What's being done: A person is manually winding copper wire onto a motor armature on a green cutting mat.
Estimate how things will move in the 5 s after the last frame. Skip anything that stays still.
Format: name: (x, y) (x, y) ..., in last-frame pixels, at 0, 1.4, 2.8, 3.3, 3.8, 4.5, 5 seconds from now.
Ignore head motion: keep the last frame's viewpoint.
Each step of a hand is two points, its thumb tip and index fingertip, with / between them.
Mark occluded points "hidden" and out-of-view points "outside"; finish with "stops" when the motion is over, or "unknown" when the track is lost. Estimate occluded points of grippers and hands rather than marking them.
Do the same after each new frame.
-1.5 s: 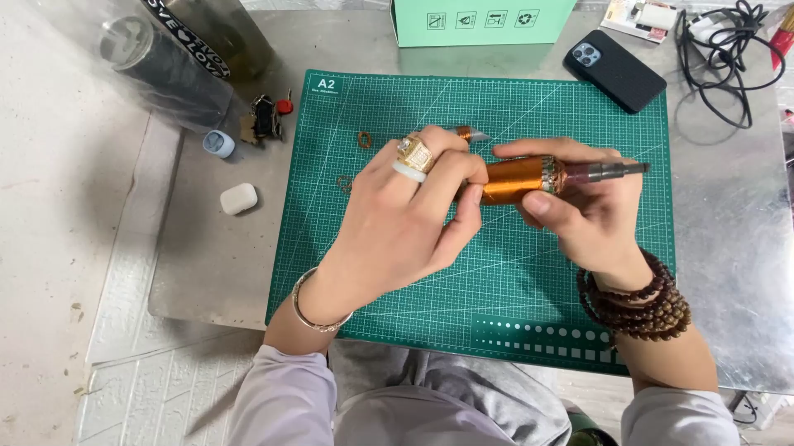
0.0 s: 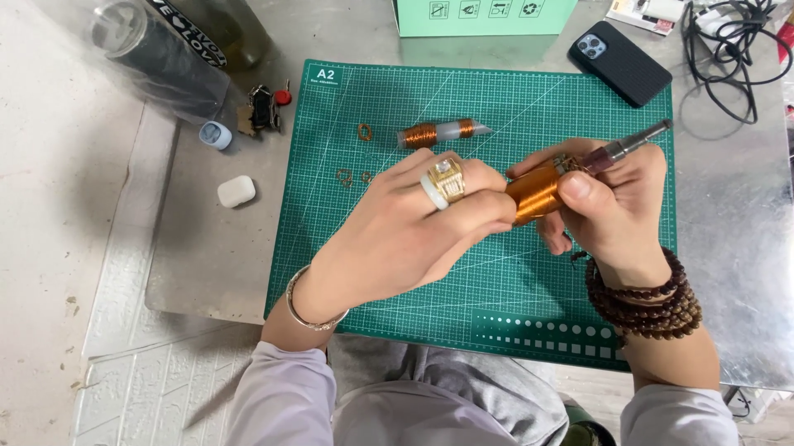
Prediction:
copper-wound motor armature: (546, 188) (570, 209) (558, 199) (569, 196) (545, 182) (541, 185) (535, 164)
left hand: (508, 217)/(503, 213) (506, 224)/(512, 240) (515, 232)/(514, 229) (501, 200)/(491, 195) (498, 177)/(490, 164) (496, 184)/(484, 184) (488, 161)/(487, 144)
right hand: (563, 179)/(522, 171) (597, 216)/(556, 199) (577, 173)/(534, 202) (591, 208)/(549, 161) (540, 213)/(567, 151) (531, 221)/(566, 163) (529, 205)/(559, 137)

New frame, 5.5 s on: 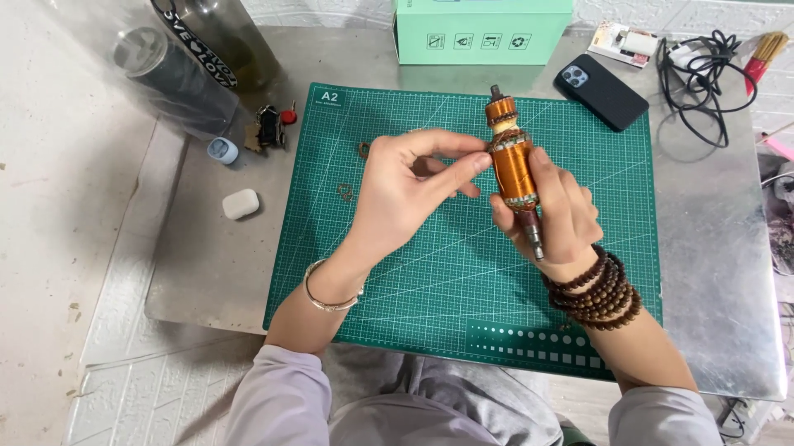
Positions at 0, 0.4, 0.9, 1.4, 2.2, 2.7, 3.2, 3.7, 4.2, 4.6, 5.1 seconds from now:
copper-wound motor armature: (515, 171) (514, 175) (525, 186) (534, 170) (513, 183) (517, 180) (514, 188) (507, 193) (514, 186) (506, 193) (500, 189)
left hand: (485, 162)/(487, 150) (482, 164)/(488, 160) (484, 182)/(488, 176) (487, 168)/(493, 157) (472, 162)/(480, 163) (466, 163)/(475, 170) (476, 182)/(471, 177) (464, 179)/(461, 182) (485, 185)/(479, 166) (472, 183)/(464, 179) (463, 176)/(466, 170)
right hand: (494, 202)/(542, 164) (499, 202)/(534, 162) (514, 212)/(548, 169) (535, 193)/(553, 144) (508, 207)/(523, 166) (515, 203)/(529, 158) (510, 217)/(530, 166) (502, 222)/(523, 169) (509, 217)/(531, 166) (499, 224)/(518, 169) (489, 220)/(518, 168)

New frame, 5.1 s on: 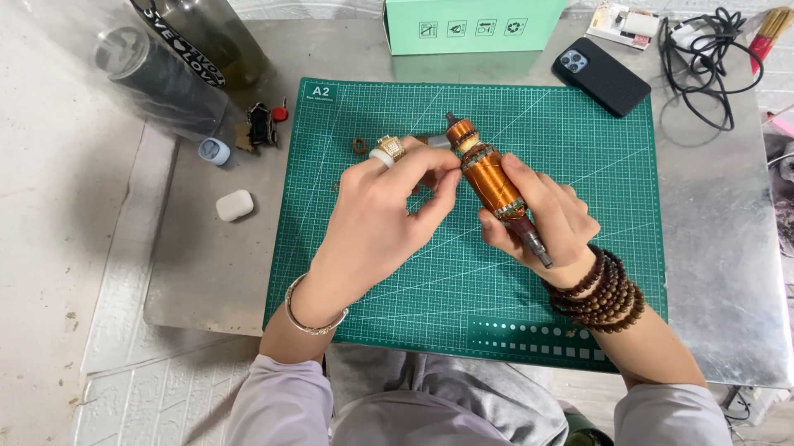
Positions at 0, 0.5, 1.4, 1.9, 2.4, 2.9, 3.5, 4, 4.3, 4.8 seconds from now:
copper-wound motor armature: (494, 185) (482, 183) (516, 160) (512, 174) (512, 174) (511, 182) (504, 171) (508, 167) (501, 166) (524, 144)
left hand: (454, 173)/(457, 166) (441, 165)/(445, 171) (478, 171)/(467, 158) (479, 170)/(472, 169) (477, 171)/(481, 164) (478, 176)/(474, 177) (465, 165)/(465, 169) (466, 151)/(476, 149) (460, 150)/(468, 154) (482, 150)/(486, 136)
right hand: (483, 217)/(512, 162) (467, 212)/(504, 167) (523, 190)/(534, 133) (504, 207)/(535, 158) (499, 197)/(532, 159) (503, 205)/(530, 165) (497, 194)/(523, 150) (497, 190)/(525, 149) (490, 189)/(517, 149) (527, 164)/(539, 119)

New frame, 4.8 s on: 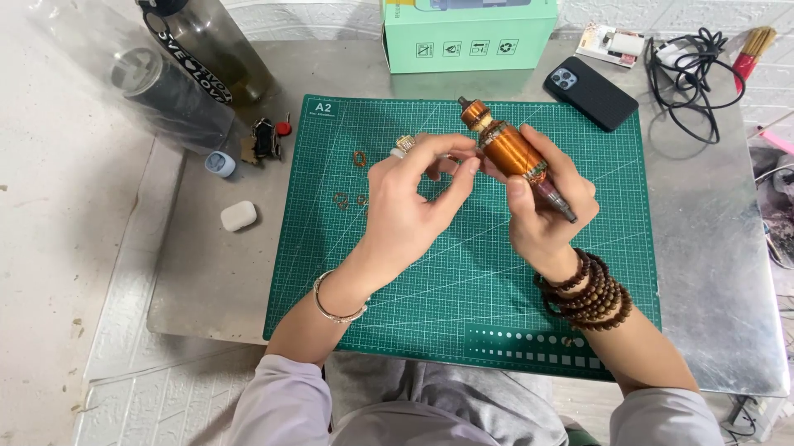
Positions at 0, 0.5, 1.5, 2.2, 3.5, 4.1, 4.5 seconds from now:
copper-wound motor armature: (512, 155) (498, 174) (509, 151) (464, 219) (463, 230) (459, 226) (455, 228)
left hand: (473, 160)/(475, 147) (468, 172)/(466, 176) (434, 136)/(443, 122) (445, 230)/(451, 225) (450, 238)/(453, 230) (442, 231)/(443, 230) (442, 228)/(443, 229)
right hand: (515, 173)/(526, 132) (495, 191)/(512, 155) (513, 169)/(513, 129) (473, 212)/(462, 213) (463, 216)/(460, 232) (470, 208)/(463, 225) (476, 210)/(466, 224)

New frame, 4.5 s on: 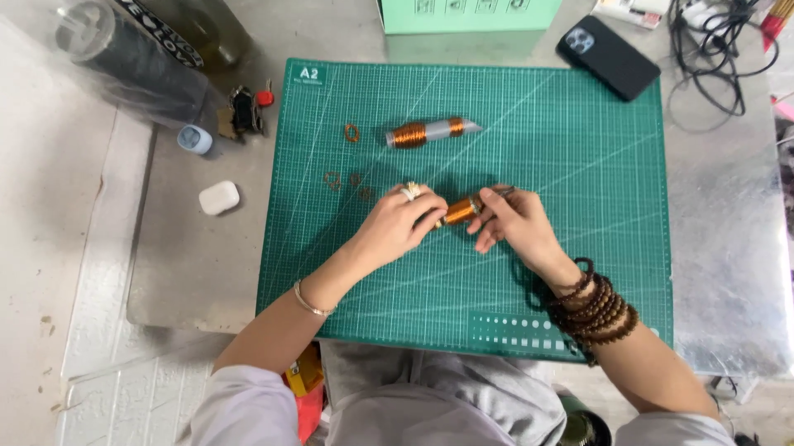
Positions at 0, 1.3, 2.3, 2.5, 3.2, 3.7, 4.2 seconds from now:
copper-wound motor armature: (459, 211) (455, 210) (448, 215) (450, 212) (437, 205) (423, 197) (434, 211)
left hand: (444, 210)/(446, 211) (455, 208)/(457, 206) (474, 226)/(466, 182) (459, 224)/(448, 202) (451, 215)/(444, 191) (440, 207)/(429, 185) (453, 230)/(441, 198)
right hand: (482, 191)/(471, 205) (476, 199)/(460, 205) (471, 207)/(468, 206) (476, 209)/(474, 212) (496, 204)/(500, 208) (544, 168)/(539, 169) (468, 210)/(463, 211)

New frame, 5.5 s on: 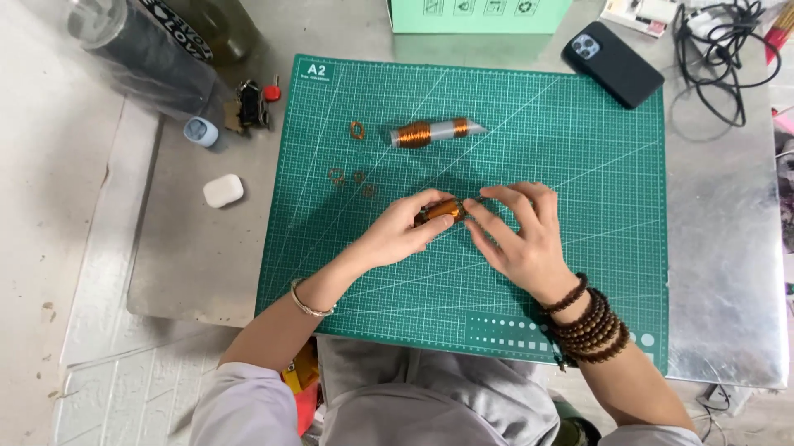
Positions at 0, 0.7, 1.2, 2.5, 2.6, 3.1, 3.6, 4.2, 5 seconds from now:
copper-wound motor armature: (442, 213) (449, 227) (448, 228) (448, 232) (448, 233) (448, 237) (448, 237) (444, 225) (450, 211)
left hand: (449, 225)/(454, 207) (441, 223)/(459, 222) (442, 224)/(458, 224) (445, 227)/(459, 233) (446, 227)/(459, 238) (442, 232)/(454, 239) (443, 232)/(455, 243) (435, 198)/(459, 219) (433, 203)/(459, 192)
right hand: (471, 217)/(465, 205) (468, 224)/(471, 224) (465, 226)/(465, 230) (467, 228)/(464, 232) (468, 229)/(469, 237) (473, 230)/(469, 239) (471, 232)/(465, 237) (462, 229)/(460, 220) (453, 231)/(450, 230)

